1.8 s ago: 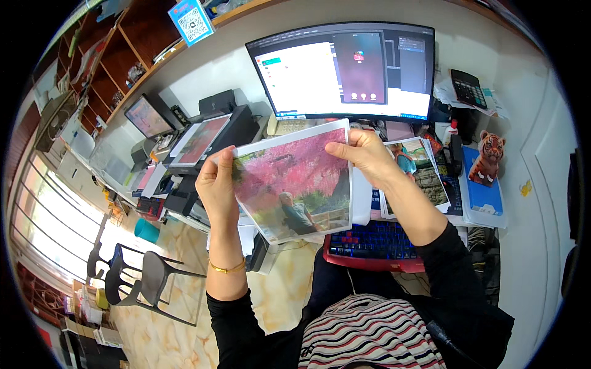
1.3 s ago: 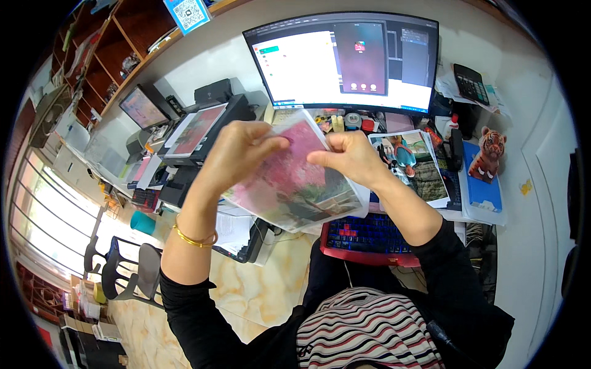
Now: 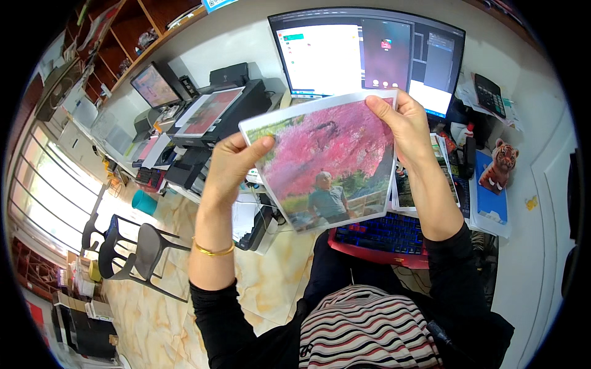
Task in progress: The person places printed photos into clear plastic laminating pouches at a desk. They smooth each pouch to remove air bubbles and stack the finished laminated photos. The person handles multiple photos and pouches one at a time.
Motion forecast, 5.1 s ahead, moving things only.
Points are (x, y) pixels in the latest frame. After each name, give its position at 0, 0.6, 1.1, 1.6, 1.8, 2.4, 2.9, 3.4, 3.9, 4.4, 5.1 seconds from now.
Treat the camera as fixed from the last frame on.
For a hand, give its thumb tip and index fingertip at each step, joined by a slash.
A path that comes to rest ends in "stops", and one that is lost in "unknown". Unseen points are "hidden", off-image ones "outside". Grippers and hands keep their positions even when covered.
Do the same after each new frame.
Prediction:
pink blossom photo in clear pouch: (325, 164) (337, 159) (306, 230) (312, 207) (311, 206) (309, 201) (317, 167) (337, 114) (323, 133) (297, 138) (282, 146)
left hand: (271, 141)/(272, 140) (312, 222)/(311, 214) (274, 265)/(273, 263) (280, 201)/(275, 187) (313, 182)/(314, 170) (336, 175)/(322, 170) (341, 181)/(328, 173) (335, 184)/(321, 172) (302, 105)/(300, 102) (247, 110)/(248, 105) (286, 192)/(284, 180)
right hand: (369, 99)/(367, 96) (393, 94)/(389, 91) (343, 188)/(349, 186) (344, 181)/(349, 177) (340, 180)/(346, 178) (318, 168)/(323, 168) (337, 127)/(340, 124) (353, 73)/(360, 71) (343, 82)/(347, 77) (346, 114)/(343, 104) (343, 159)/(341, 155)

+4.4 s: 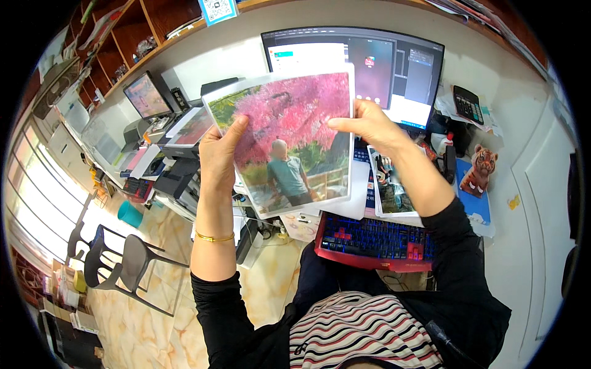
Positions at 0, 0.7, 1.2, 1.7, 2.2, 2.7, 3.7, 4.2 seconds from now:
pink blossom photo in clear pouch: (288, 143) (271, 156) (190, 130) (186, 138) (193, 133) stops
left hand: (243, 119)/(244, 115) (274, 201)/(272, 190) (182, 158)/(180, 154) (152, 152)/(140, 149) (218, 116)/(211, 108) (228, 102)/(223, 96) (177, 156)/(167, 155) (170, 158)/(157, 150)
right hand: (331, 125)/(328, 117) (327, 170)/(325, 166) (303, 163)/(298, 164) (381, 189)/(378, 187) (329, 215)/(332, 194) (330, 224)/(332, 200) (329, 219)/(332, 196) (339, 223)/(340, 199)

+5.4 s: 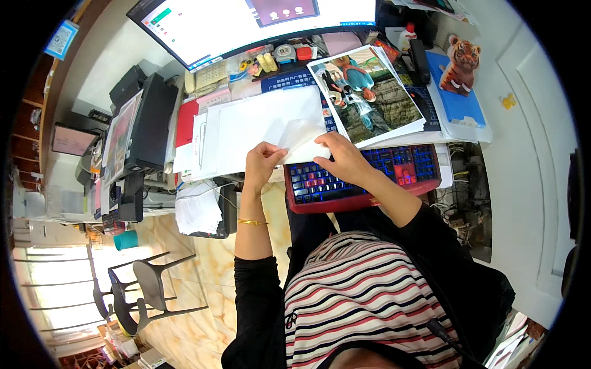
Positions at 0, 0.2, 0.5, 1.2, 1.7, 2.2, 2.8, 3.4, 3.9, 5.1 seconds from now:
empty clear laminating pouch: (272, 126) (271, 126) (270, 129) (265, 131) (266, 131) (265, 130) (266, 130) (267, 128) (269, 129) (233, 137)
left hand: (284, 150)/(278, 153) (282, 150)/(277, 156) (283, 150)/(285, 152) (290, 134)/(293, 132) (291, 132)/(294, 131) (294, 132)/(296, 131) (293, 131)/(296, 132) (298, 129)/(294, 129) (311, 128)/(305, 125) (165, 171)/(167, 164)
right hand: (318, 160)/(320, 142) (314, 152)/(321, 130) (303, 128)/(308, 121) (288, 164)/(293, 123) unknown

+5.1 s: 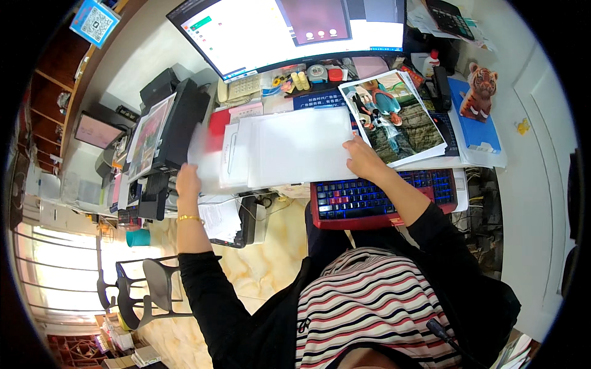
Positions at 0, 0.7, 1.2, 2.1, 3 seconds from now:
empty clear laminating pouch: (263, 149) (267, 149) (273, 154) (273, 154) (244, 161)
photo of person in teal by rock wall: (391, 117) (391, 117) (395, 119) (327, 125) (319, 126)
left hand: (192, 175)/(195, 169) (202, 177)/(196, 170) (318, 162)/(301, 142) (326, 177)/(321, 164) (205, 189)/(205, 186)
right hand: (351, 159)/(347, 150) (361, 154)/(360, 149) (394, 175)/(394, 147) (368, 202)/(359, 197) (329, 145)/(328, 143)

